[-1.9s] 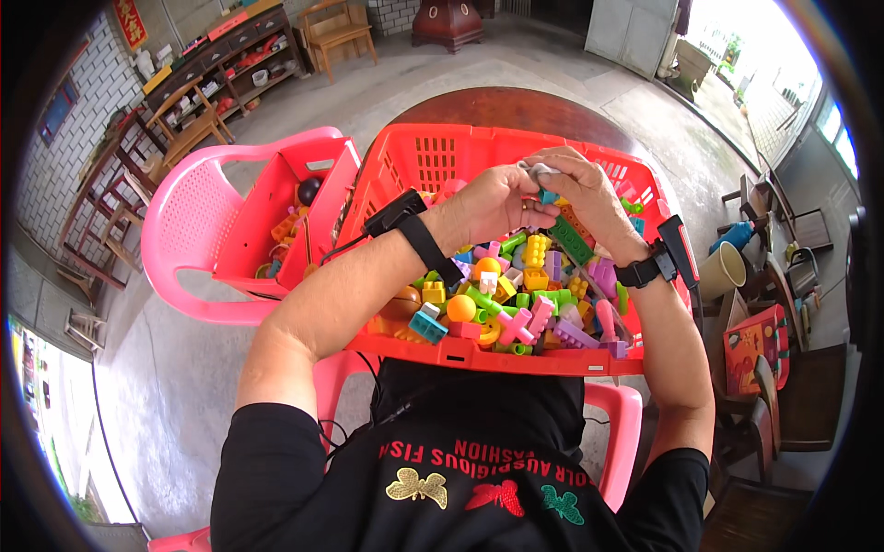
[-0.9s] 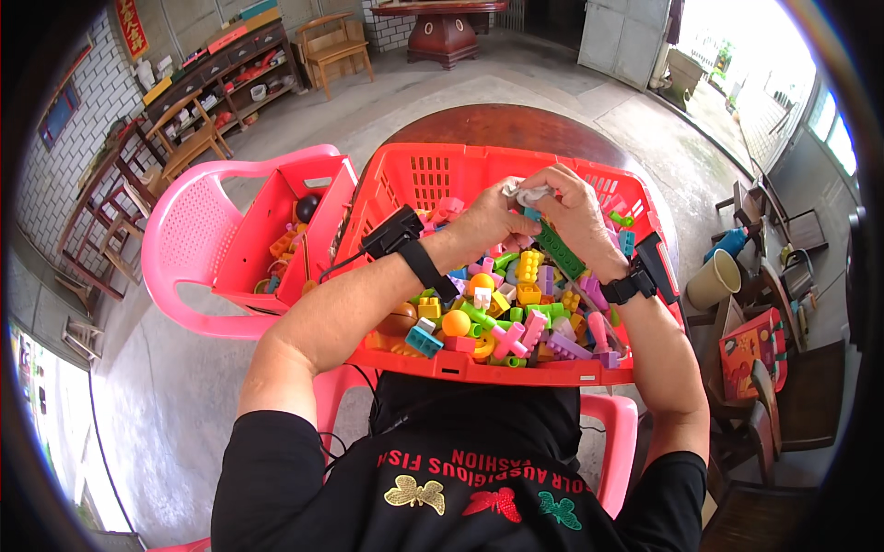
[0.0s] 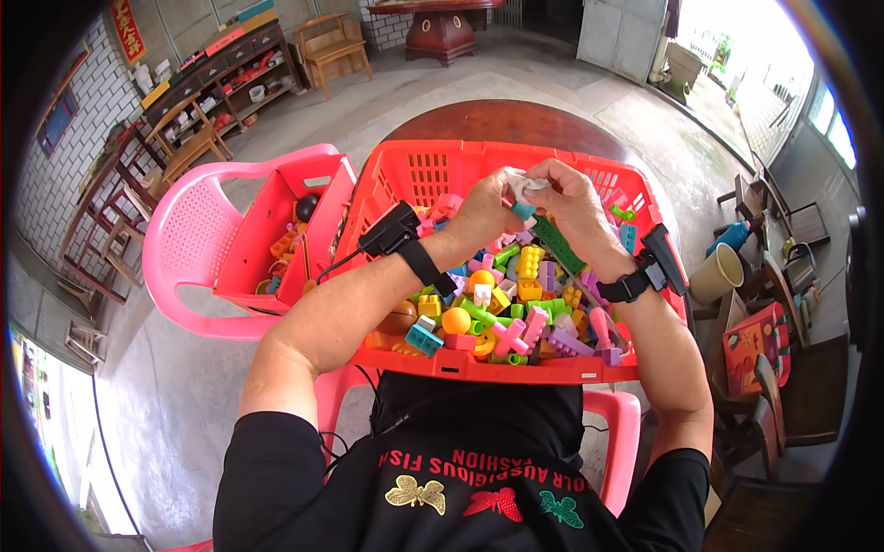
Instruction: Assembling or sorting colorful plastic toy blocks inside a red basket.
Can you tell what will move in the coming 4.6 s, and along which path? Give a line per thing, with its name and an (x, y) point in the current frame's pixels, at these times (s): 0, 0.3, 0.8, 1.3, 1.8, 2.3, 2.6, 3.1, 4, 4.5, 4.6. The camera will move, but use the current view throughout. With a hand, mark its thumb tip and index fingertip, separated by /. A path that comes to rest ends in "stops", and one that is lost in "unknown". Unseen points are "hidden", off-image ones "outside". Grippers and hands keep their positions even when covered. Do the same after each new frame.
crumpled white wipe: (529, 186) (520, 195) (523, 202) (540, 175) (537, 177) (546, 170) (549, 172) (544, 173) (542, 180) (547, 170) (541, 173)
left hand: (525, 226)/(530, 188) (535, 223)/(535, 185) (535, 223)/(524, 140) (536, 224)/(547, 150) (542, 214)/(531, 158) (544, 218)/(537, 167) (539, 223)/(537, 173) (541, 224)/(534, 170) (533, 227)/(530, 170) (534, 222)/(531, 173) (529, 219)/(527, 173)
right hand: (527, 194)/(523, 182) (521, 201)/(519, 187) (518, 207)/(514, 196) (529, 182)/(528, 173) (534, 180)/(537, 175) (548, 172)/(545, 177) (551, 172)/(546, 176) (544, 173)/(542, 175) (536, 183)/(530, 180) (544, 174)/(538, 171) (538, 179)/(531, 176)

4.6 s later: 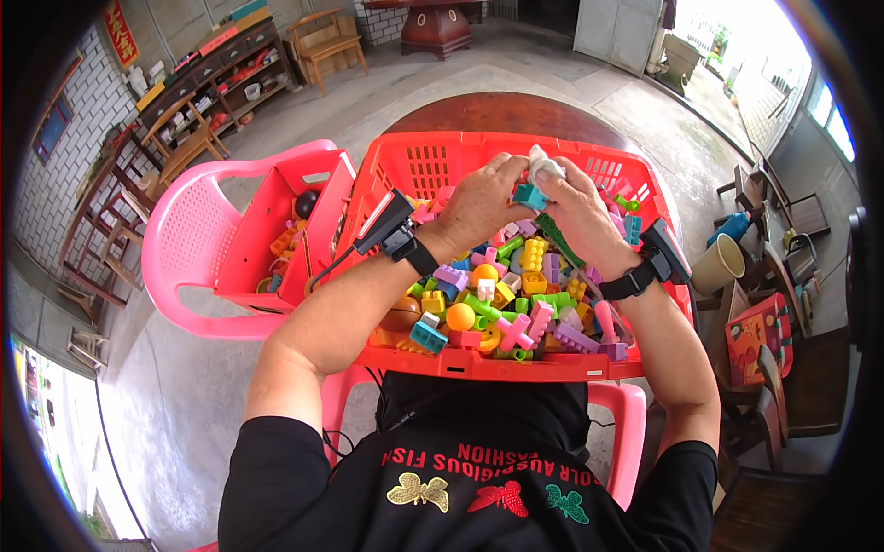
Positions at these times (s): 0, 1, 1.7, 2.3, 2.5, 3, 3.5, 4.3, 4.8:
teal toy block: (529, 196) (550, 199) (531, 200) (540, 213) (537, 207) (535, 205) (534, 209) (521, 195) (536, 187)
left hand: (533, 213)/(530, 166) (557, 218)/(549, 183) (537, 219)/(531, 172) (544, 228)/(551, 167) (544, 223)/(545, 160) (538, 227)/(533, 169) (536, 235)/(531, 189) (543, 210)/(534, 163) (545, 203)/(535, 163)
right hand: (541, 172)/(533, 169) (546, 171)/(554, 167) (537, 177)/(537, 170) (532, 190)/(538, 182) (532, 185)/(540, 177) (535, 182)/(542, 174) (532, 188)/(538, 176) (537, 178)/(533, 171) (554, 169)/(544, 168)

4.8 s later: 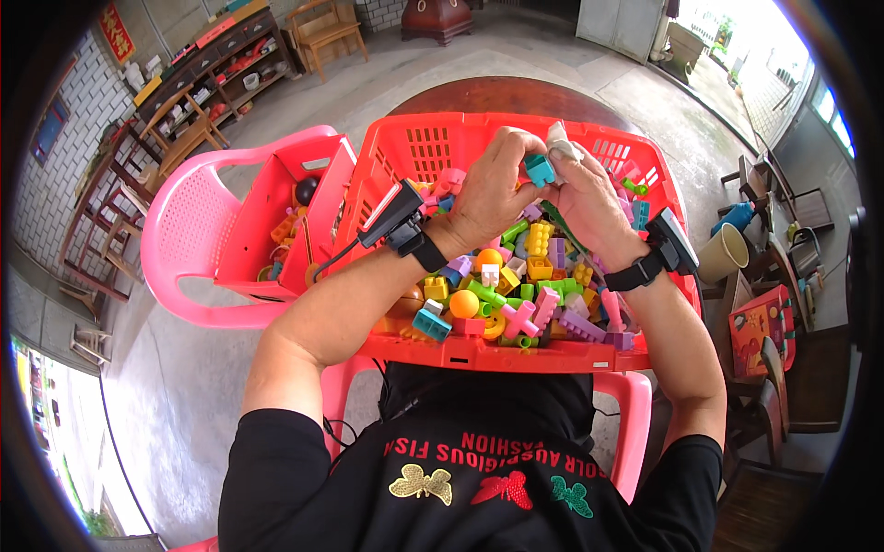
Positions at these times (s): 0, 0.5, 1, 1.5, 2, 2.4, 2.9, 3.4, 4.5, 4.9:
teal toy block: (540, 170) (546, 177) (555, 186) (441, 68) hidden hidden hidden hidden hidden hidden
crumpled white wipe: (562, 144) (566, 143) (562, 141) (535, 204) (525, 212) (520, 210) (527, 211) (550, 137) (543, 184) (543, 200)
red toy fruit with green top: hidden hidden hidden (438, 223) (438, 223) (438, 223) (476, 197) (524, 166) (533, 207) hidden
left hand: (550, 186)/(540, 145) (555, 202)/(544, 157) (558, 211)/(567, 162) (459, 82)/(427, 60) (299, 208)/(284, 208) (299, 164)/(286, 162) (427, 227)/(443, 211) (537, 186)/(533, 165) (548, 223)/(530, 176) (564, 246)/(527, 210)
right hand: (559, 151)/(548, 150) (556, 148)/(559, 148) (565, 143)/(558, 139) (537, 200)/(533, 187) (538, 213)/(533, 202) (527, 216)/(521, 203) (538, 217)/(530, 203) (551, 150)/(546, 137) (535, 176)/(531, 180) (535, 196)/(529, 201)

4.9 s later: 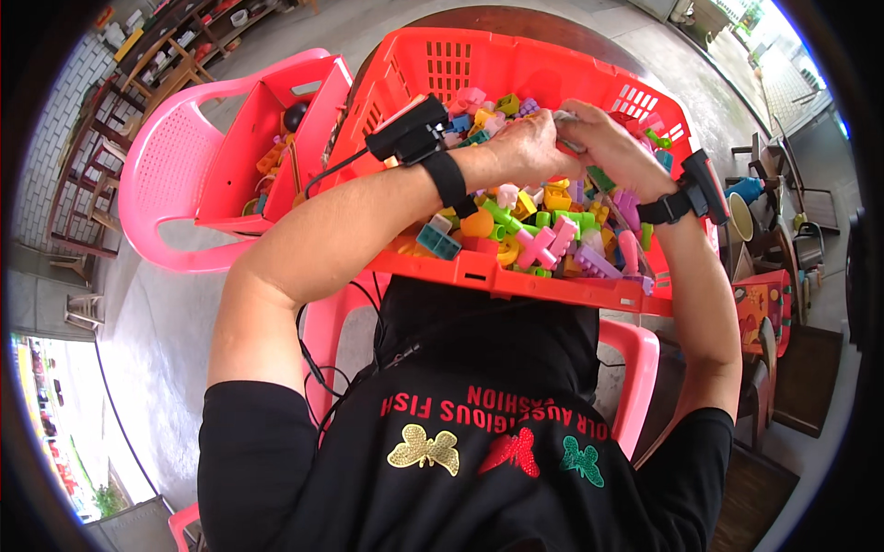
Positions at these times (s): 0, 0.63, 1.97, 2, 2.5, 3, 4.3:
crumpled white wipe: (566, 127) (548, 145) hidden hidden (578, 128) (575, 154) (546, 192)
red toy fruit with green top: hidden hidden (488, 124) (495, 124) (553, 127) (539, 160) (527, 210)
left hand: (589, 177)/(547, 136) (569, 307)/(553, 290) (515, 149)/(509, 141) (515, 149)/(508, 141) (581, 172)/(571, 128) (543, 188)/(550, 138) (530, 227)/(546, 162)
right hand: (558, 122)/(550, 126) (542, 147)/(535, 143) (458, 330)/(464, 313) (457, 331)/(463, 312) (580, 127)/(584, 108) (576, 146)/(568, 146) (540, 201)/(543, 187)

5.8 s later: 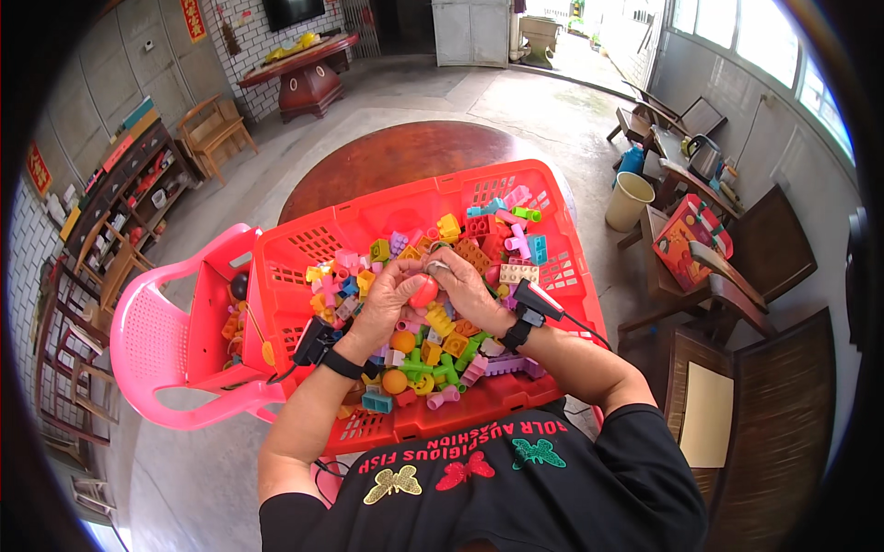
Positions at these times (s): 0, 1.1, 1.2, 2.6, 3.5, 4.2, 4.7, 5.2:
crumpled white wipe: (438, 266) (431, 297) (433, 298) (447, 293) (450, 283) (418, 325) (426, 394) (439, 391)
red toy fruit with green top: (424, 291) (416, 276) (420, 276) (433, 276) (435, 278) (235, 217) (218, 335) hidden
left hand: (417, 276)/(422, 269) (420, 284)/(413, 262) (422, 284)/(416, 262) (444, 297)/(428, 261) (441, 296)/(435, 262) (257, 216)/(230, 193) (223, 340)/(209, 325) (246, 288)/(233, 267)
right hand: (431, 267)/(428, 270) (438, 262)/(408, 286) (440, 261)/(410, 282) (453, 246)/(407, 267) (455, 244)/(419, 266) (414, 328)/(416, 324) (436, 400)/(429, 389) (449, 394)/(444, 383)

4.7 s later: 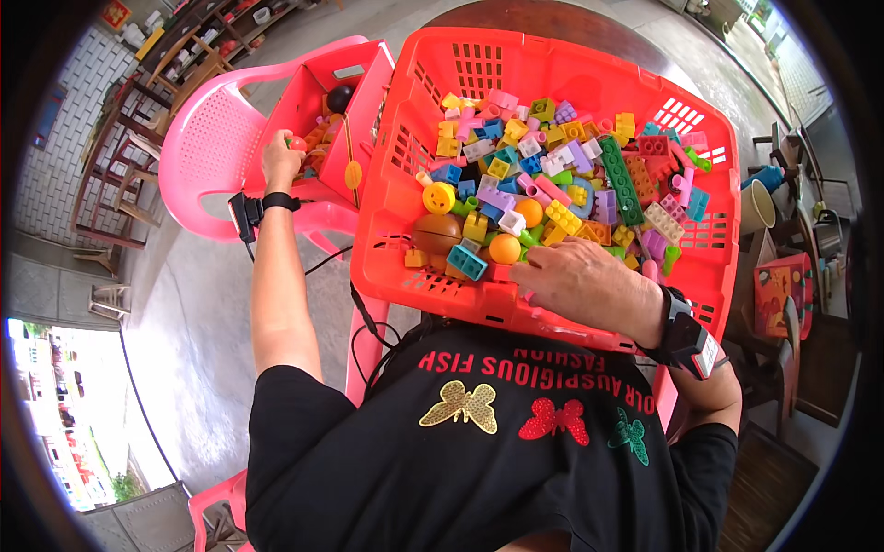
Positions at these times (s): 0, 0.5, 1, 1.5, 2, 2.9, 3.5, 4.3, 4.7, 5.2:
crumpled white wipe: (528, 287) (536, 289) (531, 292) (536, 282) (575, 240) (585, 198) (605, 201) (595, 205) (590, 208) (588, 211)
red toy fruit with green top: (296, 145) hidden hidden hidden hidden (290, 172) stops
small white toy block: (512, 222) (512, 222) (519, 229) (652, 188) (603, 180) hidden hidden hidden hidden hidden
red cardboard box of toys: (326, 127) (326, 127) (326, 127) (326, 127) (326, 127) (310, 138) (297, 143) (275, 139) (277, 137) (282, 136)
left hand: (301, 151)/(289, 133) (353, 95)/(344, 68) (508, 222)/(529, 206) (640, 205)/(629, 174) (607, 185)/(601, 170) (269, 149)/(246, 147) (259, 175)/(254, 168) stops
right hand: (535, 299)/(533, 283) (546, 297)/(545, 282) (536, 302)/(531, 282) (536, 290)/(536, 266) (582, 244)/(570, 221) (587, 200)/(576, 184) (603, 202)/(593, 187) (600, 208)/(589, 193) (596, 210)/(583, 195) (592, 211)/(580, 195)

